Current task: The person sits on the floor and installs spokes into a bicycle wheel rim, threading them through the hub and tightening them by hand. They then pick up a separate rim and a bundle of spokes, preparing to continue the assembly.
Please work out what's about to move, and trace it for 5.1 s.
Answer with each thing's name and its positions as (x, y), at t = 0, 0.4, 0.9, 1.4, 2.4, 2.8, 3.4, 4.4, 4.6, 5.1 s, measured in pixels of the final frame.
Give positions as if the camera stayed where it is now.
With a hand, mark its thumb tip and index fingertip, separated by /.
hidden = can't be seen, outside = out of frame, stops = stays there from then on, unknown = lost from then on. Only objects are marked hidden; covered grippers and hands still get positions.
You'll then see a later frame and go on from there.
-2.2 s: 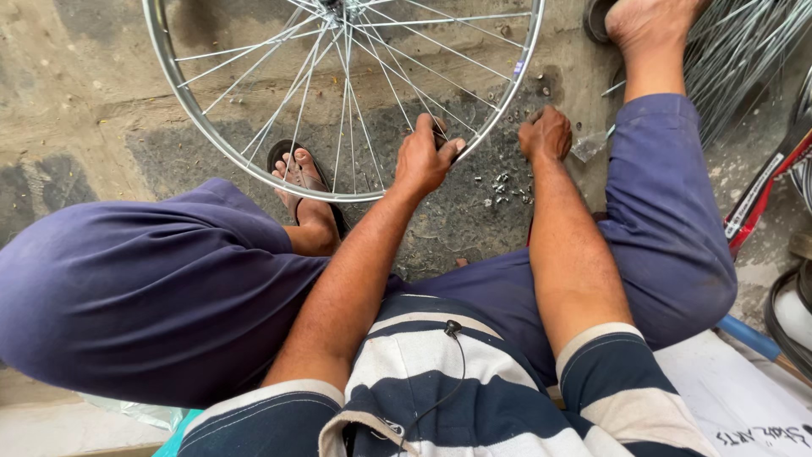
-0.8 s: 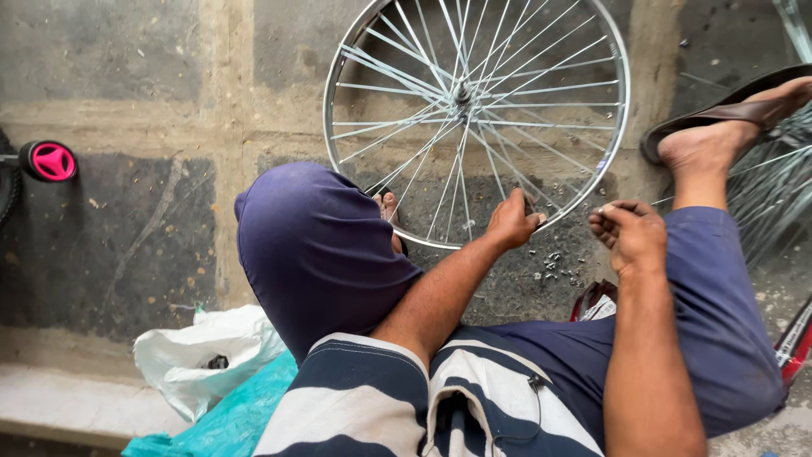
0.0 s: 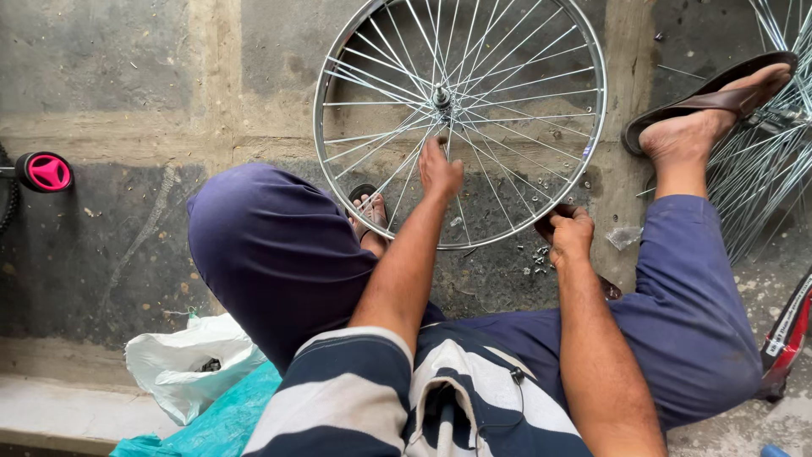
silver spoked bicycle wheel: (454, 102) (453, 106) (455, 103) (454, 119) (449, 118) (436, 112) (436, 99) (433, 121) (433, 128) (436, 107)
small metal spoke nipple: hidden hidden hidden (550, 206) (522, 219) (504, 215) hidden hidden hidden hidden
left hand: (456, 161)/(440, 137) (463, 154)/(459, 156) (464, 193)/(454, 188) (509, 202)/(500, 206) (510, 198)/(502, 201) (502, 198)/(488, 185) (509, 196)/(492, 179) (516, 195)/(497, 178) (521, 193)/(505, 175) (518, 196)/(498, 183)
right hand: (551, 213)/(554, 204) (550, 208)/(556, 201) (550, 197)/(554, 193) (550, 201)/(555, 195) (520, 218)/(535, 216) (506, 217)/(512, 210) (535, 208)/(542, 201) (555, 220)/(555, 216) (529, 237)/(532, 241) (515, 242)/(525, 240)

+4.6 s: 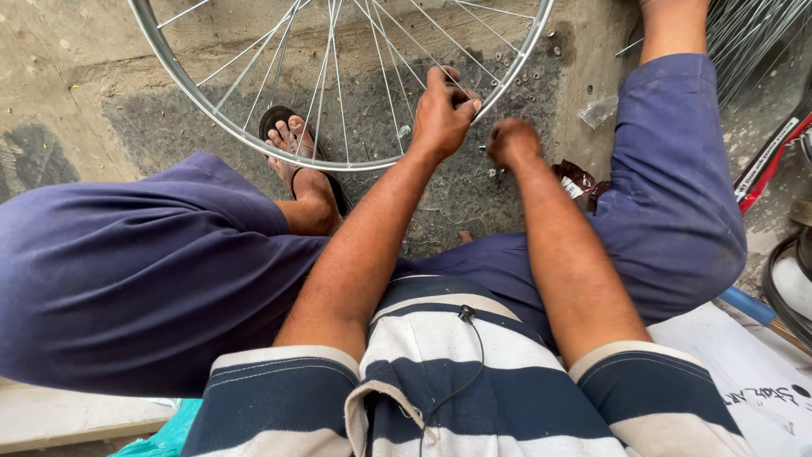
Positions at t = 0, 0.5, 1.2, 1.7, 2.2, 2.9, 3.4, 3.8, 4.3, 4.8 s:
silver spoked bicycle wheel: (343, 18) outside outside outside (364, 5) outside outside outside outside outside
small metal spoke nipple: hidden hidden (516, 99) (486, 139) (477, 131) (472, 134) hidden hidden hidden hidden
left hand: (480, 100)/(456, 75) (476, 101)/(448, 87) (437, 106)/(423, 97) (470, 105)/(457, 101) (467, 100)/(458, 97) (473, 112)/(454, 90) (476, 119)/(453, 99) (478, 125)/(464, 94) (476, 124)/(454, 95) (476, 111)/(452, 85)
right hand: (492, 141)/(496, 144) (477, 151)/(488, 145) (523, 103)/(523, 98) (490, 140)/(491, 132) (477, 132)/(497, 124) (475, 140)/(482, 126) (523, 94)/(535, 85) (559, 41)/(552, 45) (532, 42)/(538, 30) (554, 79)/(556, 73)

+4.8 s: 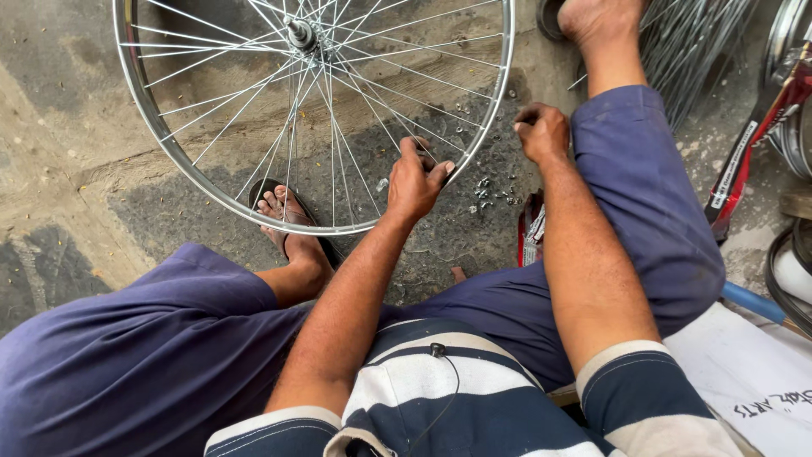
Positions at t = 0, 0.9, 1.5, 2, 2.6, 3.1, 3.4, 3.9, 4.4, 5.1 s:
silver spoked bicycle wheel: (311, 44) (308, 56) (299, 58) (302, 76) (300, 80) (306, 102) (301, 101) (304, 45) (311, 17) (324, 32)
small metal spoke nipple: hidden hidden hidden hidden hidden hidden hidden hidden (473, 161) (457, 170)
left hand: (446, 167)/(421, 147) (449, 158)/(422, 138) (440, 140)/(413, 117) (438, 135)/(419, 121) (432, 136)/(416, 123) (424, 132)/(410, 126) (429, 139)/(417, 135) (399, 141)/(384, 129) (346, 119)/(315, 109) (260, 71)/(265, 72)
right hand: (517, 125)/(518, 120) (505, 128)/(500, 119) (498, 130)/(495, 122) (484, 165)/(479, 158) (472, 134)/(475, 122) (515, 154)/(515, 148) (519, 168)/(526, 170) (513, 158)/(508, 161) (480, 161)/(481, 146) (458, 173)/(458, 164)

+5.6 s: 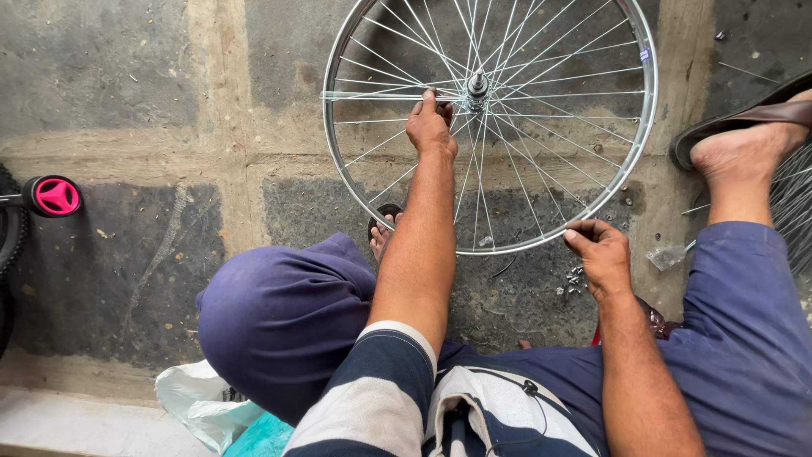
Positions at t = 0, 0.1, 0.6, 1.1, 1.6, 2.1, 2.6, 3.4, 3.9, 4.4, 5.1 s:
silver spoked bicycle wheel: (487, 91) (487, 91) (487, 86) (488, 98) (465, 118) (470, 124) (456, 109) (460, 103) (454, 105) (449, 120) (447, 131)
small metal spoke nipple: (566, 230) (568, 228) (567, 217) (570, 213) (541, 227) (547, 226) (539, 226) hidden hidden hidden hidden
left hand: (428, 90)/(435, 92) (424, 88)/(428, 89) (474, 187)/(463, 197) (518, 211)/(504, 208) (532, 204)/(523, 201) (535, 203)/(528, 202) (534, 209)/(521, 193) (541, 210)/(524, 187) (538, 207)/(520, 180) stops
right hand: (568, 233)/(569, 225) (570, 232)/(571, 225) (567, 219)/(569, 214) (570, 216)/(573, 209) (540, 231)/(554, 225) (546, 224)/(560, 228) (536, 220)/(540, 216) (616, 227)/(624, 225) (647, 221)/(650, 219) (597, 207)/(598, 201) (580, 239)/(580, 234)

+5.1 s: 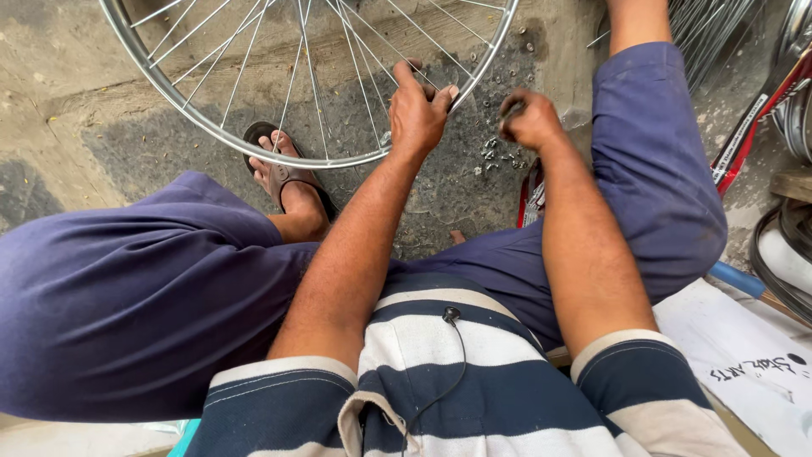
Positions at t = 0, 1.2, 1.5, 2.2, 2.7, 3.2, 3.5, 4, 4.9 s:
silver spoked bicycle wheel: (311, 15) outside outside outside outside (320, 4) (320, 5) (317, 3) outside
small metal spoke nipple: hidden hidden hidden (519, 94) (449, 130) (451, 121) (450, 119) (456, 116) (460, 120)
left hand: (447, 91)/(415, 64) (448, 96)/(411, 79) (445, 98)/(420, 85) (430, 105)/(418, 100) (434, 95)/(423, 85) (436, 95)/(424, 86) (433, 95)/(424, 87) (435, 93)/(428, 86) (452, 105)/(443, 85)
right hand: (502, 122)/(501, 116) (470, 136)/(473, 141) (482, 130)/(487, 127) (533, 95)/(534, 87) (449, 133)/(452, 124) (450, 120)/(467, 115) (451, 120)/(467, 114) (455, 118)/(463, 108) (457, 121)/(462, 115)

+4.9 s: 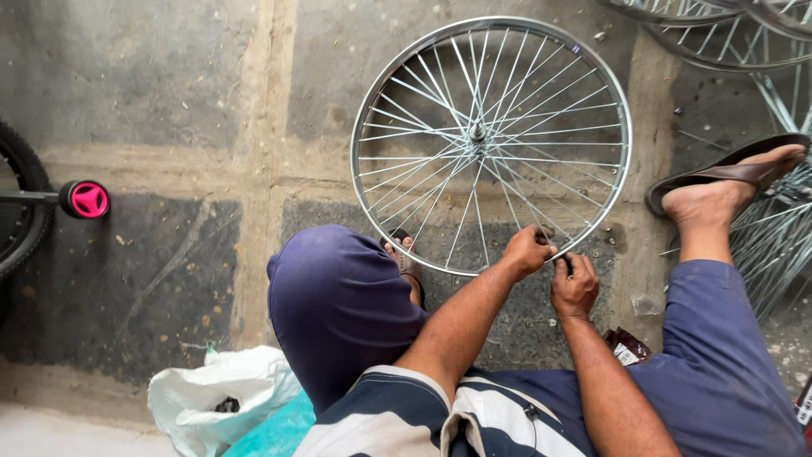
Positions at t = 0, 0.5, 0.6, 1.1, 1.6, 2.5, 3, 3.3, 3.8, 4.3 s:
silver spoked bicycle wheel: (487, 142) (488, 141) (487, 142) (486, 138) (488, 136) (474, 151) (472, 151) (469, 155) (462, 166) (470, 153)
left hand: (554, 248)/(548, 234) (553, 245)/(541, 234) (554, 243)/(542, 233) (554, 242)/(542, 231) (557, 241)/(540, 226) (549, 240)/(533, 223) (549, 239)/(534, 224) (548, 241)/(534, 227) (554, 238)/(541, 221) (546, 234)/(528, 221)
right hand: (558, 258)/(563, 255) (560, 257)/(567, 253) (560, 256)/(565, 253) (559, 256)/(564, 252) (560, 254)/(563, 249) (593, 269)/(598, 266) (594, 258)/(593, 255) (594, 255)/(593, 255) (572, 288)/(570, 286) (542, 292)/(543, 292)

